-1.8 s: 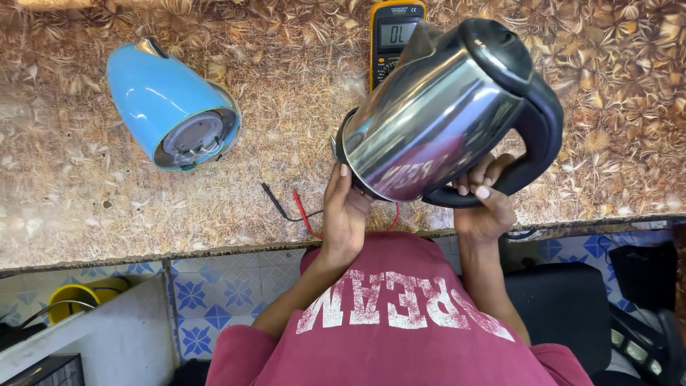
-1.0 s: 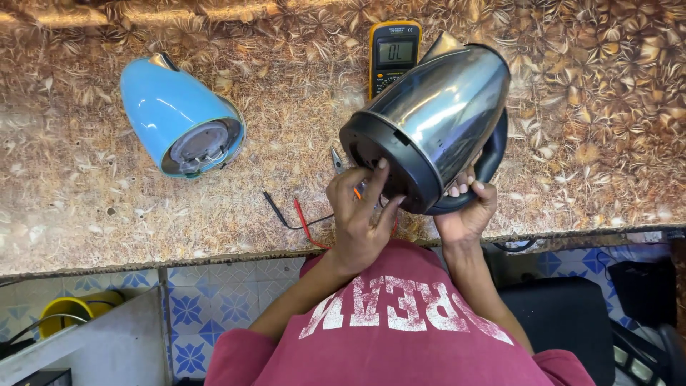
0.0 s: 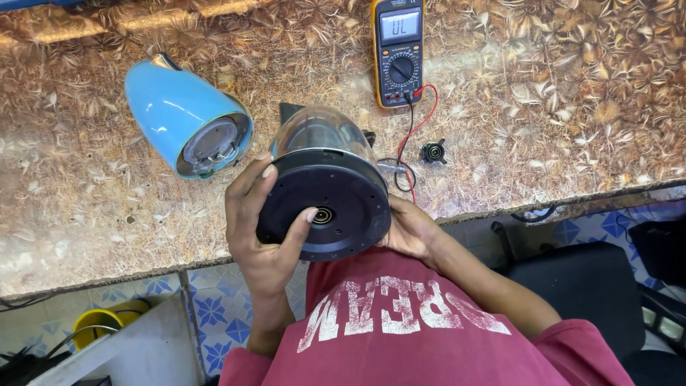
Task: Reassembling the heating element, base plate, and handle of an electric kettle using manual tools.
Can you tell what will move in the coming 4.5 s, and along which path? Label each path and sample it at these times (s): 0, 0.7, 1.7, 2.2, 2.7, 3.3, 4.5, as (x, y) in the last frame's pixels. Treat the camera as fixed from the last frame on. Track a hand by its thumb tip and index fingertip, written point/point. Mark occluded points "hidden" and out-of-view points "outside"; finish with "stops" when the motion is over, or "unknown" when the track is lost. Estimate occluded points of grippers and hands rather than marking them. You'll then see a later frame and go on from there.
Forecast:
stainless steel kettle with black handle: (322, 150) (265, 181) (311, 165) (316, 166) (313, 171) (300, 167) (320, 170)
round black kettle base cover: (323, 209) (262, 241) (309, 178) (318, 175) (318, 180) (374, 174) (325, 173)
left hand: (313, 206)/(270, 168) (227, 227)/(205, 197) (292, 149)/(285, 120) (270, 158)/(288, 121) (238, 174)/(279, 121) (286, 173)/(305, 128) (256, 151)/(290, 126)
right hand: (378, 195)/(366, 204) (327, 208)/(326, 210) (381, 204)/(397, 227) (353, 163)/(355, 126) (356, 167)/(363, 145) (397, 132)/(409, 106) (358, 183)/(352, 153)

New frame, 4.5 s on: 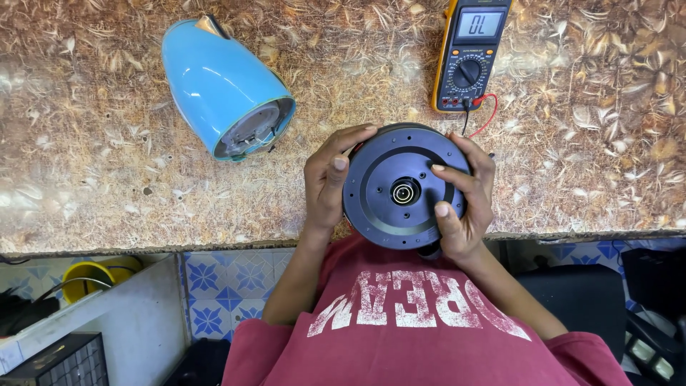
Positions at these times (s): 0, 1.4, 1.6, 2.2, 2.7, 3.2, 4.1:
left hand: (336, 155)/(370, 128) (355, 175)/(376, 129) (352, 168)/(374, 127) (353, 177)/(377, 133) (340, 190)/(372, 138) (353, 187)/(365, 141) (358, 185)/(371, 138)
right hand: (443, 207)/(436, 170) (433, 253)/(441, 178) (431, 250)/(458, 173) (441, 229)/(466, 167) (448, 222)/(463, 163) (453, 205)/(461, 155) (459, 202)/(463, 155)

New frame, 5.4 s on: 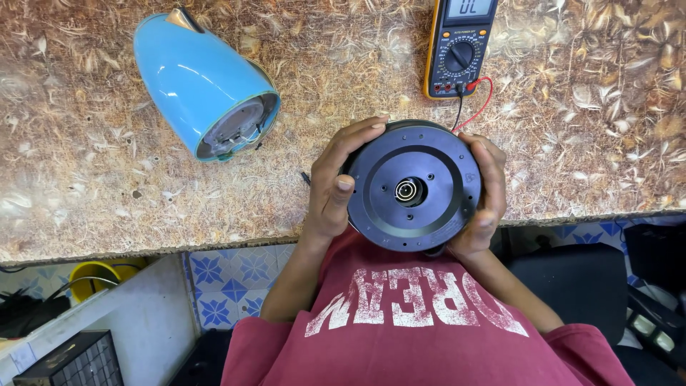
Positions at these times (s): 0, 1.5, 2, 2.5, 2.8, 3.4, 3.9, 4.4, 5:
stainless steel kettle with black handle: (405, 182) (405, 182) (400, 181) (399, 182) (397, 185) (396, 195) (396, 187) (400, 189) (399, 179)
round black kettle base cover: (412, 188) (428, 181) (412, 181) (410, 180) (412, 183) (532, 149) (416, 188) (421, 193) (399, 179)
left hand: (341, 182)/(381, 125) (347, 159)/(379, 122) (337, 157)/(369, 122) (333, 156)/(364, 121) (330, 161)/(364, 125) (344, 169)/(369, 126) (344, 157)/(371, 117) (335, 190)/(376, 120) (361, 235)/(343, 162)
right hand: (490, 216)/(473, 146) (485, 138)/(481, 104) (439, 149)/(442, 100) (455, 162)/(466, 121) (454, 161)/(468, 116) (566, 95)/(561, 55) (401, 156)/(373, 133) (413, 89)/(405, 91) (473, 123)/(429, 111)

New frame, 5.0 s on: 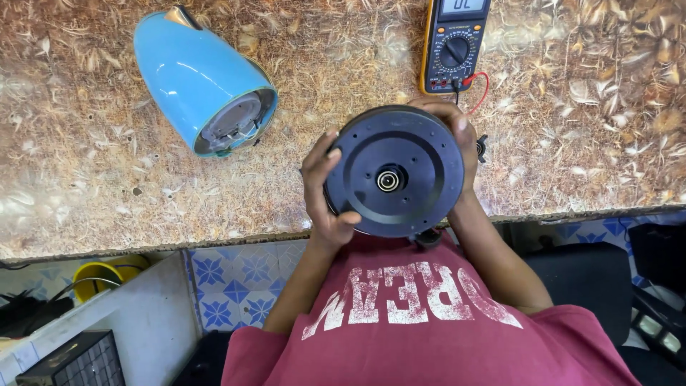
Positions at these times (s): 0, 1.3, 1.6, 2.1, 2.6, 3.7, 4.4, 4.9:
stainless steel kettle with black handle: (392, 174) (378, 178) (379, 176) (377, 176) (378, 177) (389, 165) (373, 167) (383, 163)
round black kettle base cover: (392, 174) (377, 175) (378, 173) (375, 172) (377, 173) (391, 155) (372, 164) (426, 161)
left hand: (355, 228)/(337, 157) (329, 243)/(312, 158) (332, 236)/(314, 155) (321, 215)/(311, 150) (315, 206)/(311, 143) (317, 183)/(315, 129) (312, 155)/(297, 111) (330, 167)/(320, 118)
right hand: (465, 118)/(423, 107) (455, 158)/(424, 116) (455, 153)/(428, 113) (452, 162)/(432, 120) (451, 167)/(434, 124) (479, 137)/(437, 94) (442, 174)/(449, 128) (461, 148)/(459, 114)

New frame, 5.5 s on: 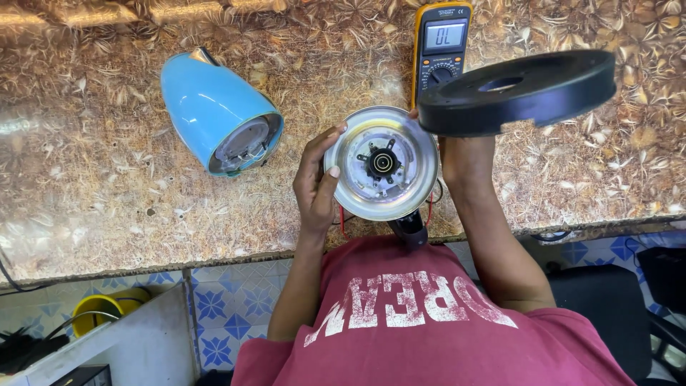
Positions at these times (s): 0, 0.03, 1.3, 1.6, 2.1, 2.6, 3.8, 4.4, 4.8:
round black kettle base cover: (514, 92) (516, 89) (406, 152) (405, 152) (409, 152) (394, 158) (380, 163) (385, 159) (387, 159)
left hand: (336, 172)/(336, 136) (335, 172)/(336, 136) (343, 178)/(364, 159) (344, 177)/(365, 158) (343, 171)/(360, 141) (330, 174)/(339, 123) (302, 177)/(328, 124) (313, 186)/(332, 123) (326, 184)/(335, 122)
right hand: (452, 105)/(447, 91) (451, 105)/(446, 90) (422, 100)/(403, 90) (456, 107)/(431, 102) (457, 156)/(459, 117) (431, 120)/(409, 86) (447, 148)/(434, 132) (443, 153)/(437, 137) (443, 157)/(442, 140)

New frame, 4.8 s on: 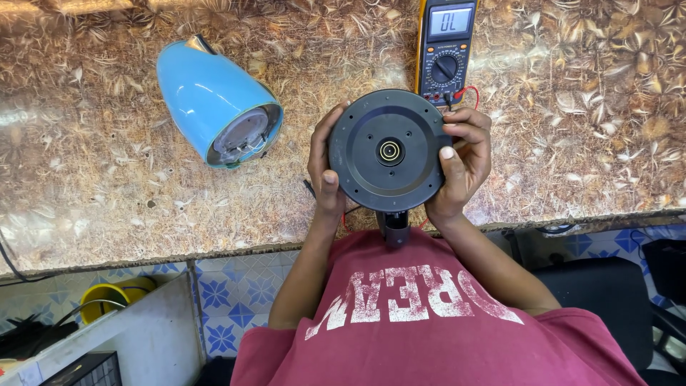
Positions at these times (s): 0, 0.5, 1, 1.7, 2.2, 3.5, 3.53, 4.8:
stainless steel kettle with black handle: (388, 157) (388, 161) (392, 160) (396, 162) (394, 163) (378, 156) (375, 159) (340, 183)
round black kettle base cover: (389, 151) (388, 159) (392, 161) (396, 163) (394, 163) (378, 150) (374, 152) (331, 181)
left hand: (326, 177)/(336, 112) (334, 177)/(333, 122) (340, 185)/(334, 128) (349, 192)/(340, 134) (343, 184)/(345, 136) (348, 163)/(352, 138) (345, 166)/(348, 140) (302, 194)/(304, 173)
right hand: (448, 149)/(447, 131) (445, 163)/(430, 127) (450, 164)/(436, 127) (455, 166)/(439, 136) (451, 165)/(435, 134) (433, 144)/(416, 128) (433, 144)/(412, 128) (379, 149)/(368, 139)

